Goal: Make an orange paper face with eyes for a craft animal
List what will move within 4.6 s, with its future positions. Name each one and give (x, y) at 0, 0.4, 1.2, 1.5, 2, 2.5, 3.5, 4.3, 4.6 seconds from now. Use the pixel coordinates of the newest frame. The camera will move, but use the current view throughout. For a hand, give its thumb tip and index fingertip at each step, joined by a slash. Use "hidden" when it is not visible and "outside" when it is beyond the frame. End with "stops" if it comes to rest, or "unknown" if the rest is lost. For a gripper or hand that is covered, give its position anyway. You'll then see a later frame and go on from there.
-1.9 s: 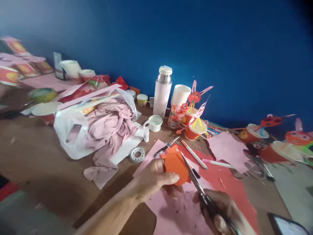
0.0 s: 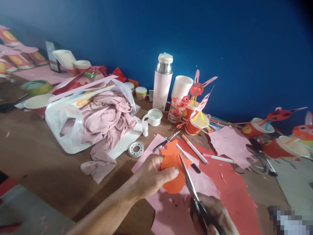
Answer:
orange paper circle: (173, 175) (172, 175) (172, 177) (171, 179) (170, 180) (170, 182) (170, 173) (169, 174) (169, 176)
left hand: (182, 170)/(180, 182) (180, 171)/(180, 182) (180, 175)/(179, 185) (179, 176)/(176, 185) (179, 180)/(179, 183) (179, 182)/(181, 184) (179, 172)/(179, 176) (176, 174)/(172, 179) unknown
right hand: (209, 231)/(192, 221) (207, 231)/(187, 215) (209, 232)/(185, 210) (209, 233)/(187, 218) (209, 233)/(189, 218) (209, 234)/(191, 217) (208, 228)/(190, 218) (205, 229)/(185, 215) (204, 230)/(185, 215)

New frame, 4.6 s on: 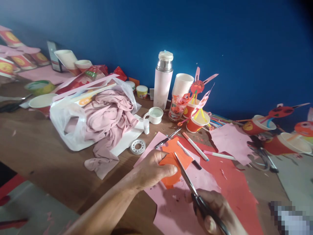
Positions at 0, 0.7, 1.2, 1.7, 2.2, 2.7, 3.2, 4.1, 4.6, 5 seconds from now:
black-handled scissors: (198, 197) (197, 197) (200, 194) (200, 193) (199, 194) (198, 195) (198, 196) (203, 190) (199, 192) (197, 192)
orange paper circle: (171, 171) (171, 174) (174, 169) (173, 168) (172, 169) (171, 170) (171, 173) (177, 164) (174, 167) (173, 168)
right hand: (204, 222)/(186, 209) (207, 223)/(193, 217) (209, 218)/(193, 211) (212, 219)/(192, 209) (211, 222)/(193, 212) (210, 223)/(189, 211) (212, 226)/(192, 217) (211, 218)/(193, 206) (211, 219)/(192, 209) (209, 220)/(189, 210)

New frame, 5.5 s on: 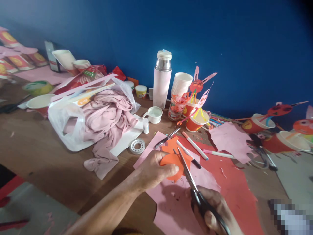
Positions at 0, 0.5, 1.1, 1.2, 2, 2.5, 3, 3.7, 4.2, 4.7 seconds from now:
black-handled scissors: (197, 191) (196, 192) (195, 195) (195, 195) (198, 197) (200, 197) (202, 198) (213, 180) (201, 186) (199, 185)
orange paper circle: (172, 167) (170, 167) (169, 171) (169, 171) (168, 174) (169, 176) (170, 176) (177, 173) (176, 177) (176, 183)
left hand: (178, 168)/(180, 175) (175, 169)/(179, 176) (171, 174)/(172, 178) (171, 174)/(175, 178) (172, 178)/(179, 181) (171, 179)/(177, 181) (170, 178)/(173, 174) (185, 175)/(179, 183) (182, 182)/(182, 179) (185, 189)/(189, 191)
right hand: (207, 217)/(188, 209) (205, 218)/(191, 211) (203, 223)/(192, 213) (202, 222)/(191, 213) (206, 222)/(191, 214) (208, 225)/(187, 208) (210, 226)/(189, 206) (218, 198)/(199, 188) (198, 213)/(194, 182) unknown

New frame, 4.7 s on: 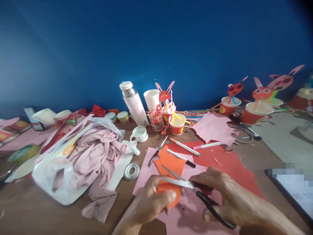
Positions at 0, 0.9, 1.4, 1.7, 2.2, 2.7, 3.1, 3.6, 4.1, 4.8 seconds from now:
black-handled scissors: (193, 185) (191, 185) (190, 187) (191, 183) (192, 182) (191, 186) (191, 188) (203, 166) (197, 182) (194, 187)
orange paper circle: (169, 192) (171, 188) (173, 194) (170, 182) (172, 184) (172, 192) (173, 194) (168, 177) (171, 187) (174, 195)
left hand: (176, 194)/(184, 195) (180, 187)/(183, 198) (182, 194)/(184, 201) (178, 181)/(179, 187) (183, 184)/(178, 201) (183, 194)/(184, 198) (179, 199)/(184, 203) (171, 179)/(176, 182) (175, 188)/(181, 188) (178, 196)/(180, 206)

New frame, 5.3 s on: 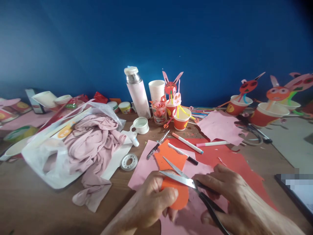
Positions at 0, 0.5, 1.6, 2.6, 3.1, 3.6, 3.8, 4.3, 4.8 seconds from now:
black-handled scissors: (195, 185) (203, 178) (204, 154) (213, 152) (208, 143) stops
orange paper circle: (175, 192) (175, 186) (166, 165) (148, 160) (149, 164) (150, 170) (151, 173) (147, 187) (149, 189)
left hand: (180, 193)/(179, 206) (182, 188)/(182, 199) (157, 152)/(177, 160) (146, 155)/(155, 157) unknown
right hand: (205, 210)/(195, 186) (199, 196)/(198, 190) (210, 163)/(206, 154) (227, 162)/(216, 157) (216, 154)/(212, 149) (201, 157)/(199, 156) (193, 161)/(192, 161) (217, 149)/(213, 147) (195, 166)/(196, 161)

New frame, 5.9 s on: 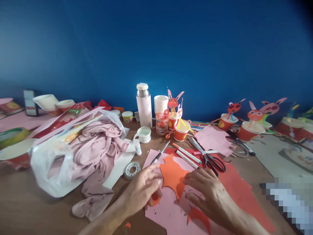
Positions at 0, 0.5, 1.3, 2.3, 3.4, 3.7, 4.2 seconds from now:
orange paper sheet with cut edges: (173, 175) (174, 171) (180, 200) (165, 172) stops
small orange paper scrap: (198, 216) (191, 215) (198, 219) hidden (159, 120) hidden hidden
left hand: (162, 178)/(160, 166) (171, 174)/(170, 170) (170, 206)/(171, 208) (163, 177)/(165, 181) (162, 179)/(163, 181) (161, 179)/(162, 181) (160, 178)/(162, 179)
right hand: (188, 190)/(183, 185) (186, 194)/(179, 188) (194, 214)/(190, 213) (207, 141)/(211, 147) (161, 119)/(162, 115) unknown

